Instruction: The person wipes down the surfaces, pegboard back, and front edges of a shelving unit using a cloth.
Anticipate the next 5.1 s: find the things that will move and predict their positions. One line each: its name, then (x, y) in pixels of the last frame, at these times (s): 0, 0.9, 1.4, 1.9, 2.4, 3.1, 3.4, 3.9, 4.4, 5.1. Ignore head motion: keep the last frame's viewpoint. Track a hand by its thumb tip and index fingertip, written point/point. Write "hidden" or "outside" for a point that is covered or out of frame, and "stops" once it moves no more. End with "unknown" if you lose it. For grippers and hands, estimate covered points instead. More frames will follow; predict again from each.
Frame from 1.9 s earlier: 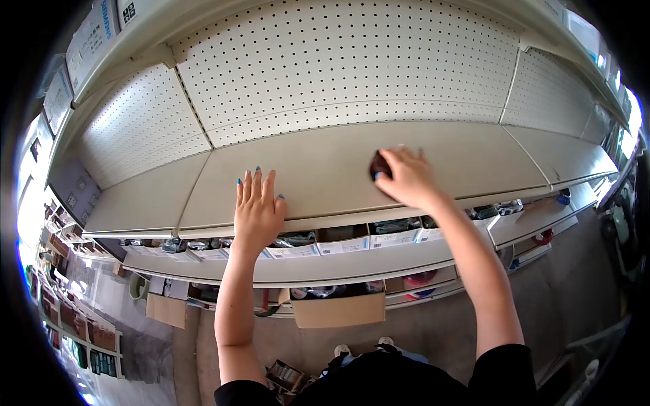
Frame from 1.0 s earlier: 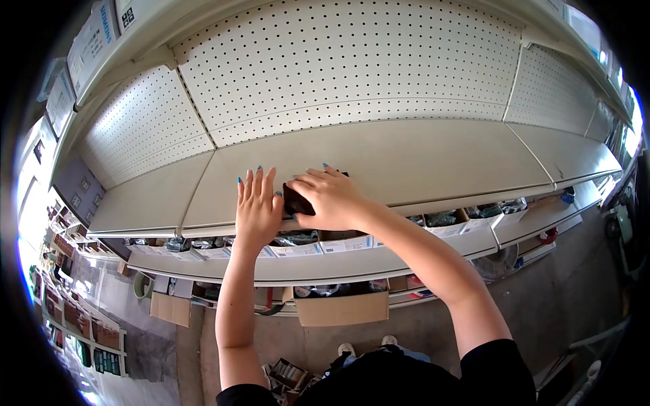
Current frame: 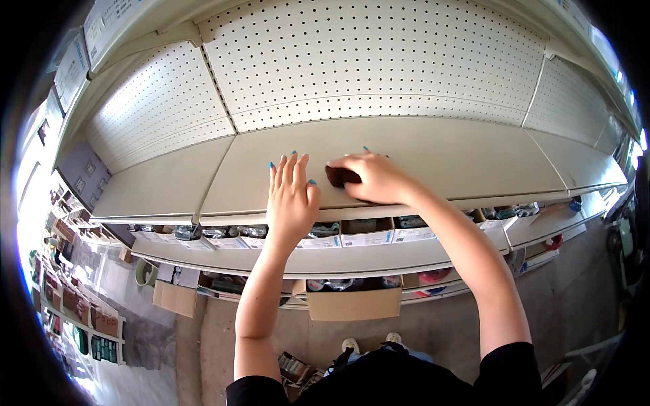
dark brown cloth: (343, 176) (396, 207) (365, 194) (347, 209) (481, 185) (328, 203) (388, 200) (390, 200) (240, 210) (361, 205)
left hand: (307, 184)/(303, 157) (305, 188)/(302, 159) (314, 185)/(306, 158) (300, 181)/(298, 159) (306, 181)/(298, 159) (301, 187)/(305, 162) (307, 197)/(309, 169) (228, 183)/(223, 166) (235, 189)/(227, 174) (237, 188)/(231, 172)
right hand: (346, 186)/(333, 165) (403, 213)/(382, 194) (348, 210)/(353, 188) (336, 232)/(347, 191) (479, 183)/(485, 165) (316, 216)/(326, 194) (386, 204)/(390, 187) (392, 196)/(395, 183) (238, 212)/(237, 199) (362, 200)/(364, 184)

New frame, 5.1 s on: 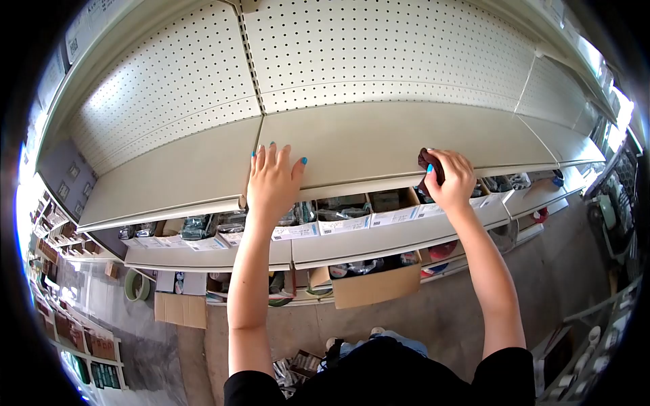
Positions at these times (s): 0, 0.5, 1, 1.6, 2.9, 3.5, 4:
dark brown cloth: (432, 171) (313, 179) (341, 176) (319, 178) (290, 184) (289, 173) (289, 132)
left hand: (296, 163)/(285, 147) (280, 160)/(280, 144) (357, 180)/(347, 151) (326, 184)/(322, 163) (287, 182)/(287, 164) (292, 166)/(292, 149) (290, 127)/(297, 117)
right hand: (431, 167)/(433, 152) (299, 183)/(302, 165) (395, 149)/(391, 133) (396, 155)/(389, 139) (397, 155)/(388, 141) (381, 146)/(377, 135) (379, 148)/(372, 138)

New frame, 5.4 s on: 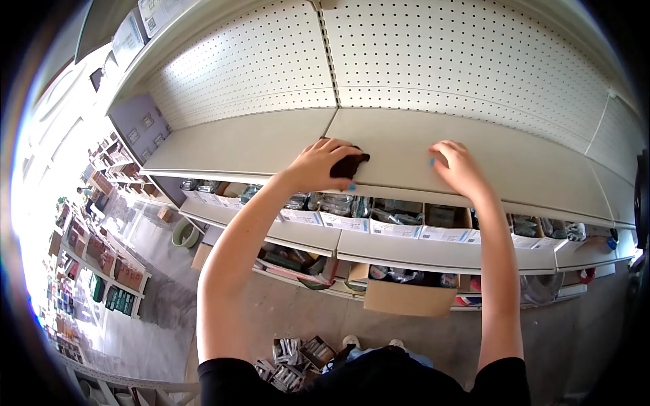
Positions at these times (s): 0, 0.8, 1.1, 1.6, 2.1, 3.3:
dark brown cloth: (345, 163) (424, 186) (367, 182) (343, 178) (436, 189) (351, 135)
left hand: (347, 186)/(358, 152) (437, 211)/(438, 180) (378, 198)/(376, 172) (361, 185)/(351, 169) (449, 206)/(445, 183) (306, 114)/(348, 102)
right hand: (436, 161)/(434, 151) (446, 161)/(435, 152) (444, 159)/(433, 152) (442, 159)/(434, 152) (444, 157)/(433, 150) (426, 152)/(422, 132)

